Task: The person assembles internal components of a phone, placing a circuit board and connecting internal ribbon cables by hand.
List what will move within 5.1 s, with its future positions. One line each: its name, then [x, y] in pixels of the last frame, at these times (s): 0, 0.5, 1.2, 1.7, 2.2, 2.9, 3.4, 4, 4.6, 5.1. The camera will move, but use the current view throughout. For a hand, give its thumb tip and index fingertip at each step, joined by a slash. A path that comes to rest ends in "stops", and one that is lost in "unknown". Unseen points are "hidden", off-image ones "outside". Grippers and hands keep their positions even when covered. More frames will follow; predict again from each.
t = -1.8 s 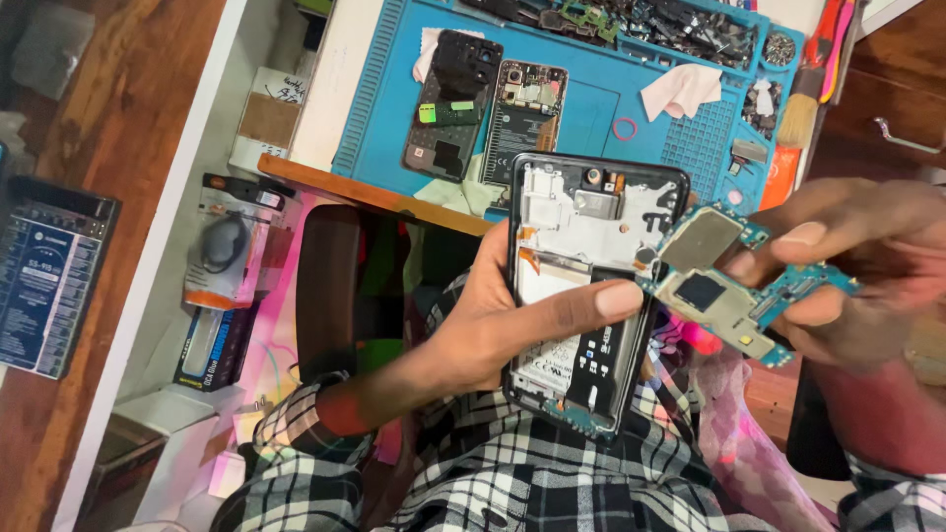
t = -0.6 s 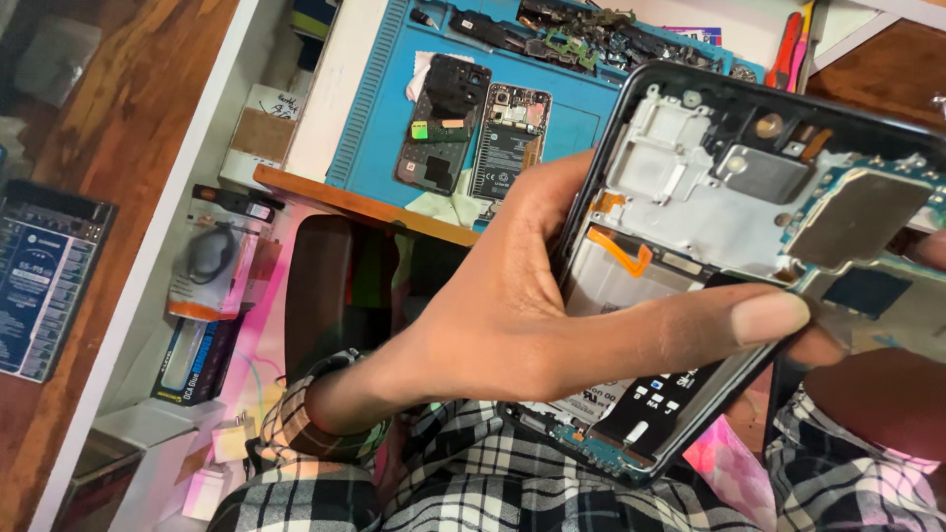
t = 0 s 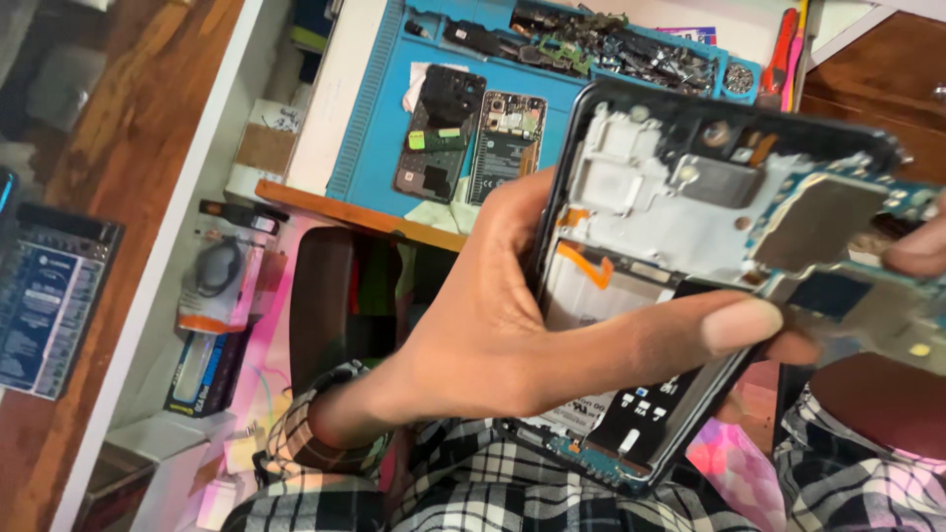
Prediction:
opened phone chassis with white battery: [683, 284] [673, 325] [670, 320] [661, 311] [596, 240] [582, 234] [583, 233] [582, 229] [630, 256] [630, 253]
blue circuit board with metal shields: [857, 270] [796, 314] [806, 295] [774, 260] [731, 156] [740, 164] [724, 180] [748, 185] [746, 152] [671, 160]
left hand: [729, 337]/[761, 236] [736, 379]/[766, 260] [756, 398]/[763, 243] [745, 368]/[761, 239] [687, 226]/[677, 138] [669, 237]/[607, 142] [642, 205]/[579, 125] [611, 181]/[604, 137] [680, 287]/[684, 110] [699, 298]/[666, 89]
right hand: [854, 329]/[848, 254] [851, 323]/[853, 245] [885, 303]/[864, 227] [807, 234]/[751, 246] [838, 145]/[793, 94] [774, 211]/[813, 59] [839, 214]/[783, 156] [867, 182]/[816, 129] [821, 109]/[820, 96] [690, 92]/[716, 55]

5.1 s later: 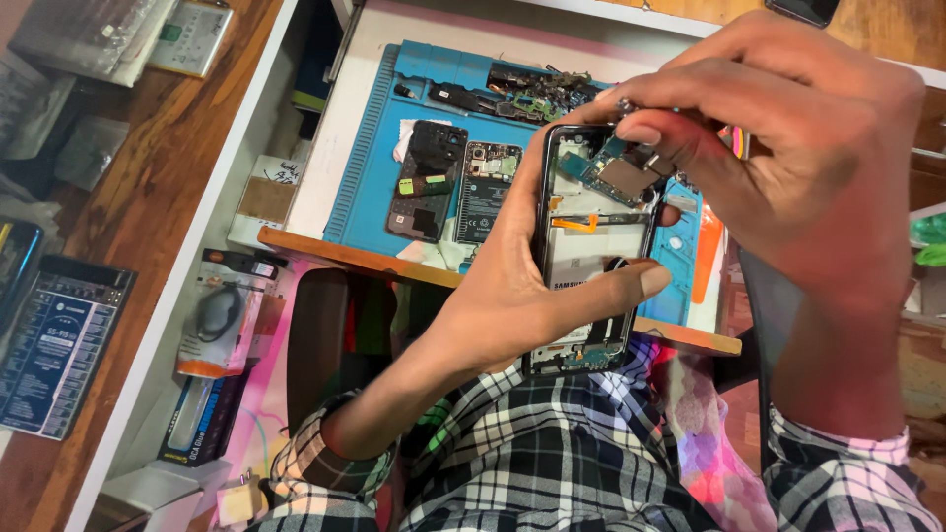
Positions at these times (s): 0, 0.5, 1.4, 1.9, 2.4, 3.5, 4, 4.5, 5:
blue circuit board with metal shields: [618, 168] [632, 172] [627, 191] [625, 191] [620, 188] [614, 189] [611, 192] [600, 180] [590, 178]
left hand: [652, 277]/[609, 116] [655, 278]/[596, 106] [662, 287]/[598, 105] [659, 283]/[599, 108] [658, 278]/[597, 108] [650, 281]/[597, 118] [646, 279]/[596, 120] [644, 276]/[596, 111] [619, 213]/[611, 138]
right hand: [625, 116]/[639, 86] [691, 105]/[637, 94] [609, 142]/[619, 118] [627, 152]/[620, 126] [616, 147]/[604, 122] [621, 153]/[622, 122] [634, 144]/[603, 117] [594, 192]/[591, 134] [615, 165]/[602, 91]

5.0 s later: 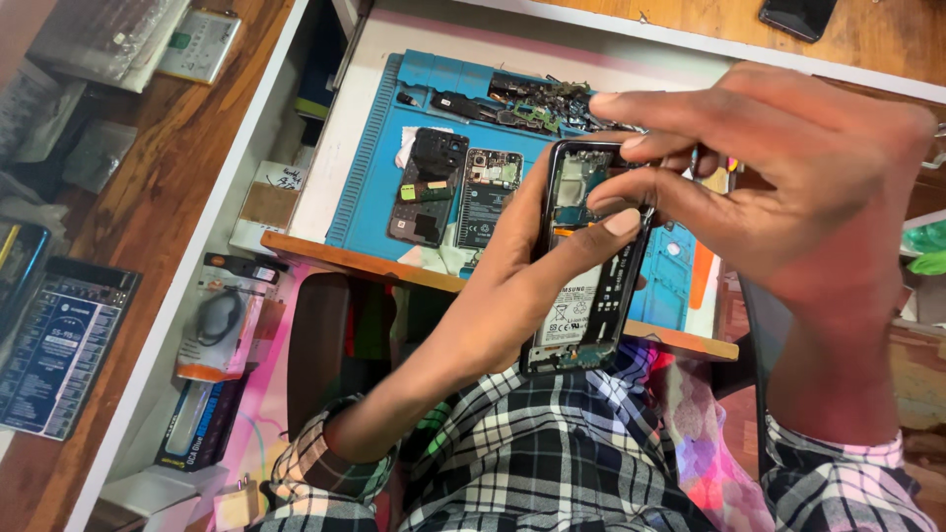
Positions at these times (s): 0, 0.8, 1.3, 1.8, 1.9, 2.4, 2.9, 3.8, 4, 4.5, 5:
opened phone chassis with white battery: [591, 257] [597, 258] [596, 258] [580, 250] [577, 250] [569, 252] [556, 245] [555, 241] [561, 234] [562, 239] [545, 258]
blue circuit board with metal shields: [600, 183] [591, 204] [591, 201] [589, 182] [586, 184] [574, 178] [562, 176] [563, 177] [570, 183] [571, 192] [551, 202]
left hand: [628, 218]/[618, 146] [637, 226]/[614, 160] [635, 227]/[615, 189] [614, 210]/[601, 187] [602, 209]/[596, 173] [589, 204]/[579, 163] [584, 201]/[571, 150] [586, 204]/[562, 139] [588, 220]/[568, 140] [592, 227]/[565, 149] [601, 200]/[570, 165]
right hand: [624, 171]/[614, 99] [609, 188]/[579, 147] [595, 170]/[573, 138] [634, 164]/[579, 120] [629, 166]/[579, 121] [656, 161]/[588, 112] [645, 190]/[590, 94] [631, 199]/[580, 84] [635, 202]/[573, 96] [624, 193]/[583, 95] [619, 216]/[581, 118]

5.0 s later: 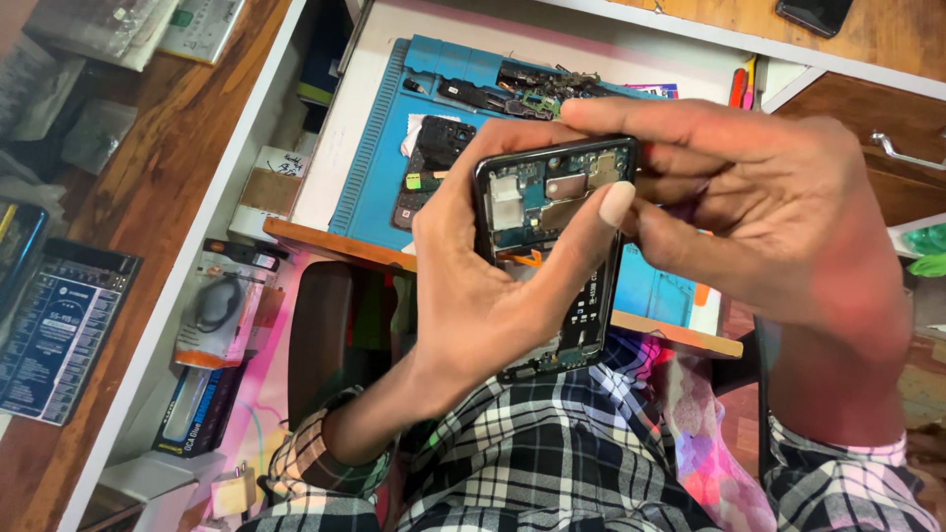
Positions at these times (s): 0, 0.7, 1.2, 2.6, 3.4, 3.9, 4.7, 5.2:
blue circuit board with metal shields: [562, 199] [551, 215] [547, 220] [557, 228] [554, 234] [556, 232] [545, 233] [542, 230]
left hand: [614, 199]/[582, 162] [602, 211]/[523, 112] [597, 211]/[538, 115] [594, 224]/[551, 118] [594, 230]/[559, 132] [597, 226]/[558, 128] [593, 216]/[548, 133] [588, 225]/[551, 131]
right hand: [630, 216]/[593, 113] [640, 207]/[600, 120] [637, 211]/[593, 126] [631, 220]/[600, 143] [642, 225]/[595, 157] [638, 219]/[591, 154] [633, 245]/[580, 154] [620, 218]/[569, 149]

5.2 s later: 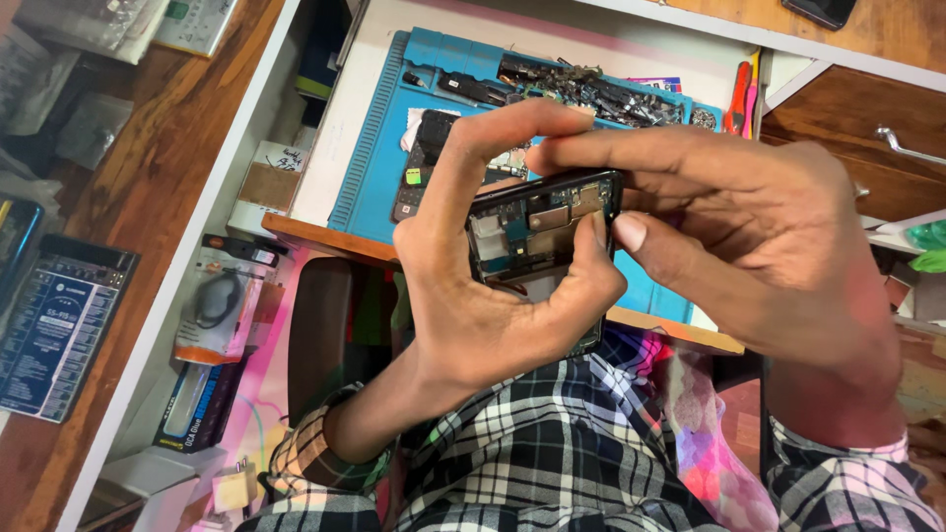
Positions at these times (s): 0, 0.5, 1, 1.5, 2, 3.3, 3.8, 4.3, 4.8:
opened phone chassis with white battery: [544, 266] [547, 266] [551, 267] [548, 266] [548, 260] [553, 269] [552, 268] [543, 266] [541, 290]
blue circuit board with metal shields: [545, 229] [548, 232] [552, 235] [551, 232] [550, 234] [557, 241] [554, 240] [547, 237] [544, 249]
right hand: [626, 217]/[574, 145] [638, 221]/[584, 153] [632, 228]/[590, 155] [624, 223]/[586, 154] [619, 215]/[583, 158] [631, 230]/[597, 158] [630, 228]/[590, 164] [636, 242]/[587, 175] [635, 255]/[578, 174]

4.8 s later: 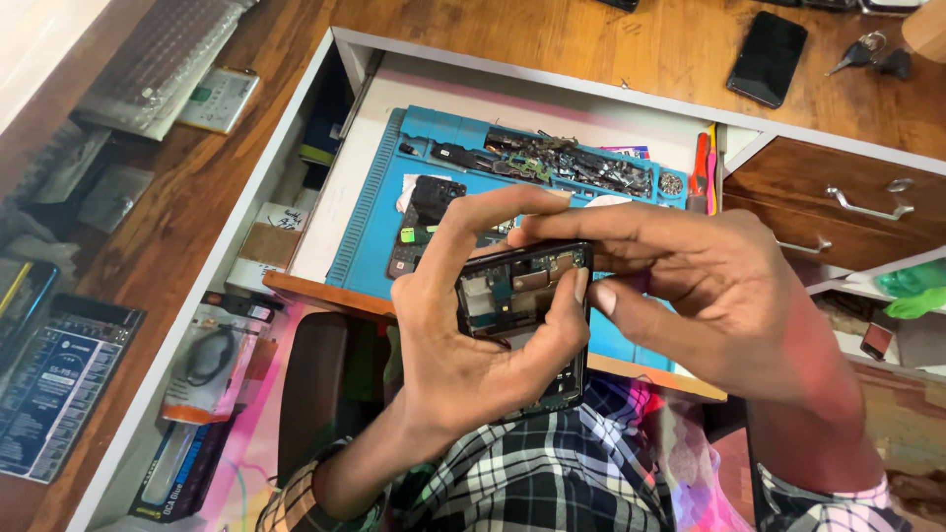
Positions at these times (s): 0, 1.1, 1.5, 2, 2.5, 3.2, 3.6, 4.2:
opened phone chassis with white battery: [526, 325] [529, 316] [529, 318] [528, 314] [526, 313] [529, 307] stops
left hand: [576, 272]/[541, 200] [575, 278]/[549, 190] [574, 275]/[551, 190] [577, 272]/[545, 190] [561, 279]/[545, 208] [566, 278]/[548, 211] [563, 271]/[549, 195] [557, 269]/[554, 191]
right hand: [606, 294]/[554, 225] [597, 280]/[555, 231] [595, 286]/[554, 230] [601, 278]/[557, 229] [595, 283]/[560, 232] [599, 273]/[570, 229] [593, 272]/[558, 218] [594, 263]/[562, 218]

